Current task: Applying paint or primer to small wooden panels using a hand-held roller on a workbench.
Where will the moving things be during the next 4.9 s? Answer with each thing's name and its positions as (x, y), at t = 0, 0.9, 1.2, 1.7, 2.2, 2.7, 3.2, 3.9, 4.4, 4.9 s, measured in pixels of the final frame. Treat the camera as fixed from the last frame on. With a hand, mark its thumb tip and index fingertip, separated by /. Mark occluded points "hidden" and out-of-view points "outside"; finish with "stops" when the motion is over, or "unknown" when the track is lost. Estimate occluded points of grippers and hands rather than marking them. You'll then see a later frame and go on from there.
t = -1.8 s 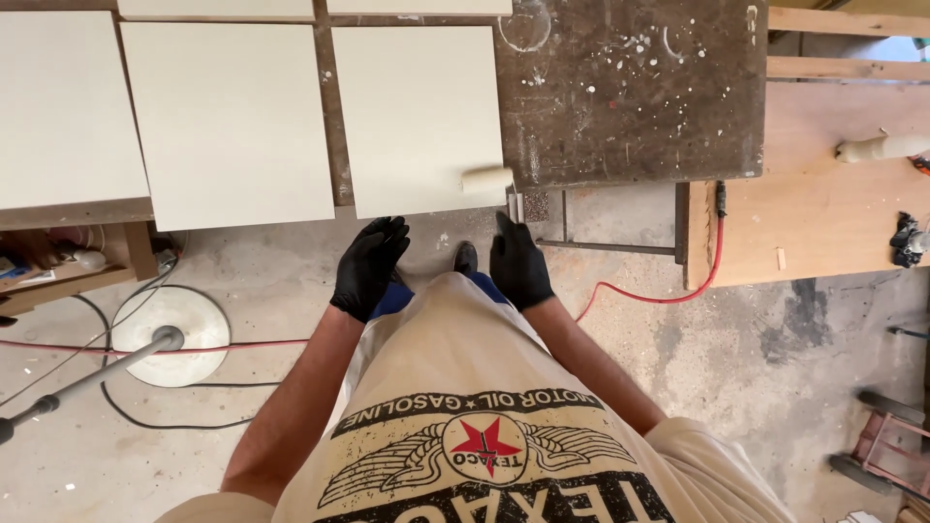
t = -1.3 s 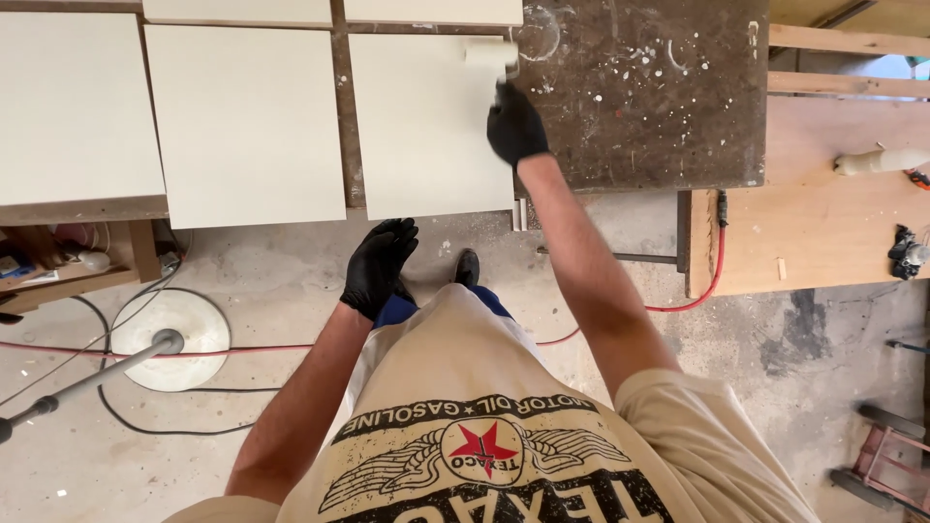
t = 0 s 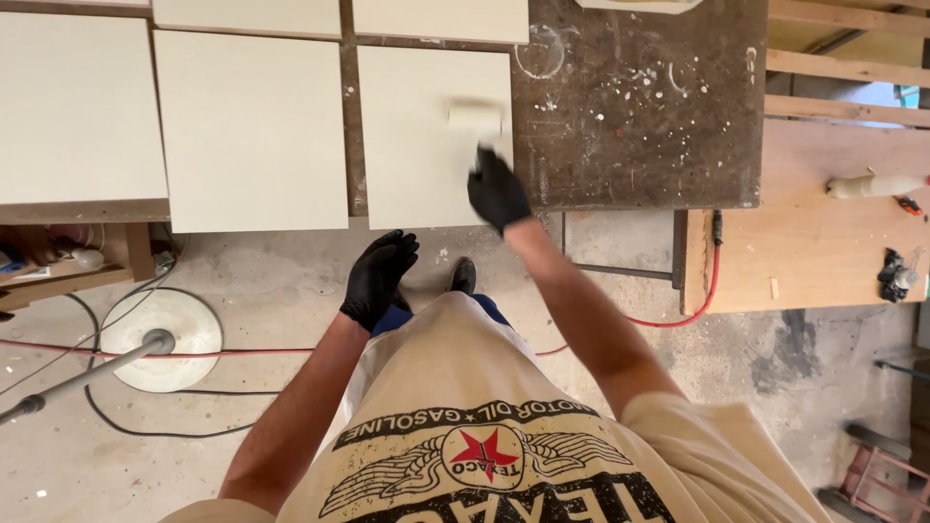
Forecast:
small white paint roller: (478, 119) (452, 55) (464, 198) (438, 60) (433, 160) (426, 212) (403, 71) (392, 61) (397, 160) (390, 63)
left hand: (383, 247)/(396, 231) (367, 250)/(382, 235) (363, 247)/(377, 232) (367, 249)/(373, 230) (365, 245)/(375, 229) (367, 246)/(379, 230) (365, 249)/(377, 228) (365, 246)/(379, 229) (361, 243)/(378, 229) (373, 298)/(386, 240)
right hand: (469, 170)/(477, 147) (453, 113)/(458, 91) (465, 249)/(466, 225) (436, 119)/(438, 106) (429, 215)/(436, 186) (425, 261)/(429, 232) (403, 132)/(407, 117) (389, 127)/(397, 107) (388, 220)/(400, 192) (386, 123)/(390, 117)

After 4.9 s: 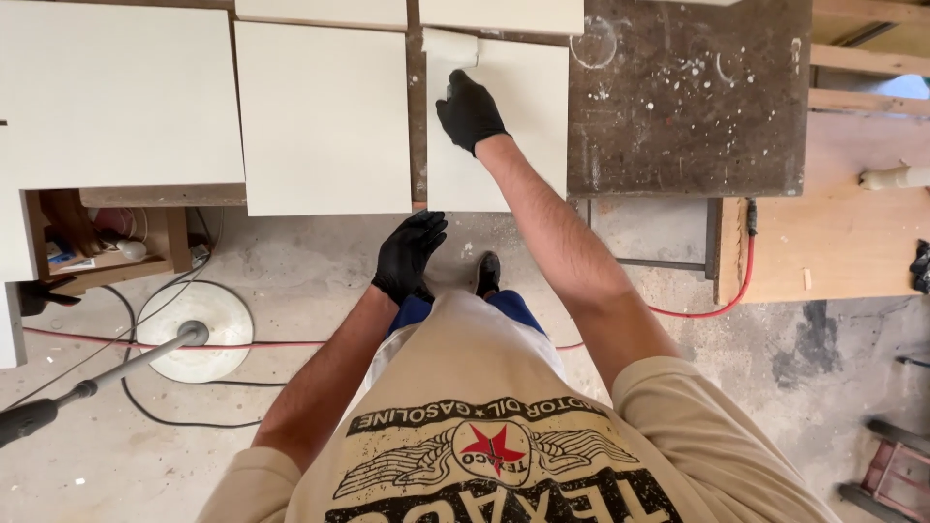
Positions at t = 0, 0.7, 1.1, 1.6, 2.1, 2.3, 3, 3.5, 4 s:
small white paint roller: (453, 48) (481, 193) (456, 188) (559, 181) (504, 176) (563, 176) (535, 139) (546, 117) (476, 116)
left hand: (427, 279)/(438, 224) (405, 226)/(425, 213) (408, 227)/(424, 211) (404, 230)/(419, 212) stops
right hand: (446, 107)/(450, 102) (521, 224)/(508, 204) (503, 194)/(494, 185) (594, 194)/(586, 182) (548, 185)/(538, 175) (604, 183)/(594, 169) (579, 149)/(570, 138) (590, 127)/(580, 114) (522, 122)/(513, 113)

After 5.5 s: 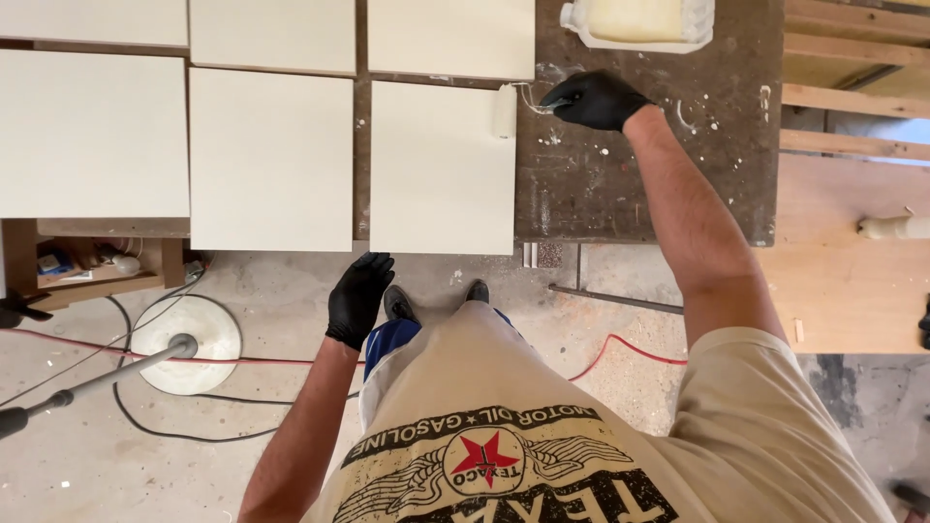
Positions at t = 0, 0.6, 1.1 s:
small white paint roller: (510, 110) (427, 97) (529, 113)
right hand: (559, 111)/(541, 106) (476, 98)/(459, 94) (567, 142)/(560, 121)

